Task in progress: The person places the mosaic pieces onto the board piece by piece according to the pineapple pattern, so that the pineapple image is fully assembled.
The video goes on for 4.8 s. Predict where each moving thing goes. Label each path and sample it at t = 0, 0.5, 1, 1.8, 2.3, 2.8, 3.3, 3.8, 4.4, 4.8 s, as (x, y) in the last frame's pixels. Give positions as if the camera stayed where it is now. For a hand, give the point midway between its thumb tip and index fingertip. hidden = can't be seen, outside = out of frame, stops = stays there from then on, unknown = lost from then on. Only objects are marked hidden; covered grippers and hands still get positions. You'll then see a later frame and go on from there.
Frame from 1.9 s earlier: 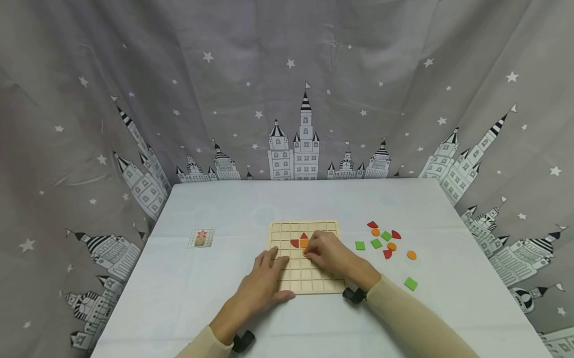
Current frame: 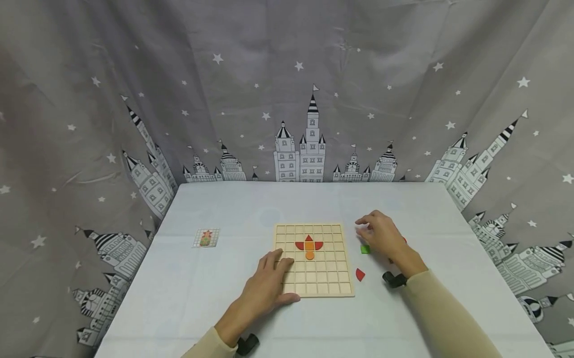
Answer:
red quarter-circle piece: (378, 228) (378, 228) (375, 228) (370, 225) (355, 231) (334, 241) (321, 249) (318, 252) stops
right hand: (346, 227) (363, 229) (361, 231) (358, 223) (343, 227) (322, 240) (310, 248) (308, 250) (308, 253) (309, 256)

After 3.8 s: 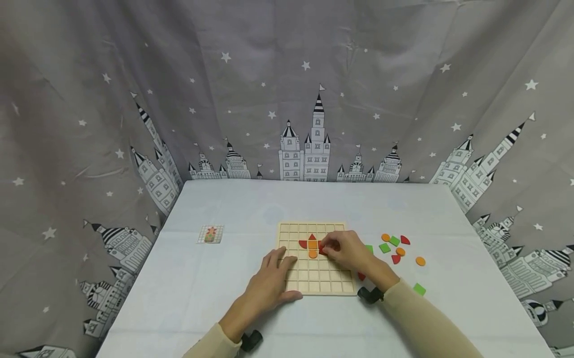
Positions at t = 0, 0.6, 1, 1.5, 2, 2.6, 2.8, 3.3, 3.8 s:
right hand: (311, 249) (312, 252) (312, 255) (313, 256) (320, 249) (352, 236) (366, 234) (389, 238) (389, 240)

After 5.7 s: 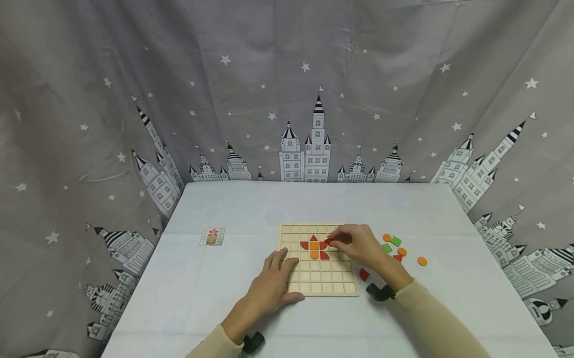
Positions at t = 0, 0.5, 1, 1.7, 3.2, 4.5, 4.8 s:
red quarter-circle piece: (329, 242) (313, 244) (304, 250) (304, 255) stops
right hand: (318, 242) (302, 246) (295, 248) (292, 252) (297, 250) (341, 247) (350, 248)

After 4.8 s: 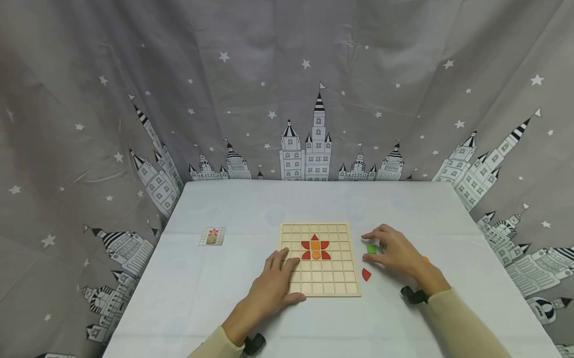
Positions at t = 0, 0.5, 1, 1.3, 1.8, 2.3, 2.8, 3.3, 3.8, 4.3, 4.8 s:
green square piece: (371, 249) (371, 249) (371, 249) (369, 249) (359, 251) (344, 256) (327, 263) (320, 265) (318, 266) stops
right hand: (351, 248) (359, 250) (359, 251) (357, 250) (348, 252) (332, 257) (317, 263) (311, 268) (308, 268) stops

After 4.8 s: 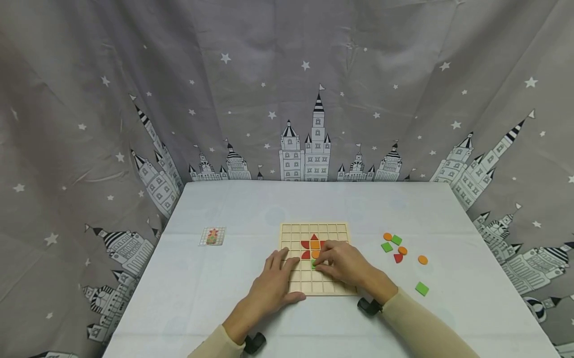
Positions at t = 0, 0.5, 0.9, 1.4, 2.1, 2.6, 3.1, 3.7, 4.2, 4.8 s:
orange circle piece: hidden (387, 236) (387, 236) (387, 236) (388, 236) (388, 236) (386, 236) (378, 239) (366, 244) (353, 251)
right hand: (305, 267) (313, 262) (331, 251) (356, 238) (375, 235) (374, 237) (373, 237) (364, 239) (354, 244) (339, 251)

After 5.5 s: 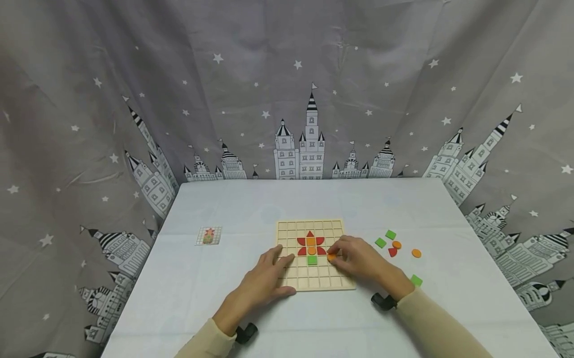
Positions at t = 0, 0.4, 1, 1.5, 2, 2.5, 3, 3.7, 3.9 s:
right hand: (320, 257) (316, 262) (312, 264) (312, 264) (321, 258) (345, 250) (374, 239) (384, 246) (383, 246)

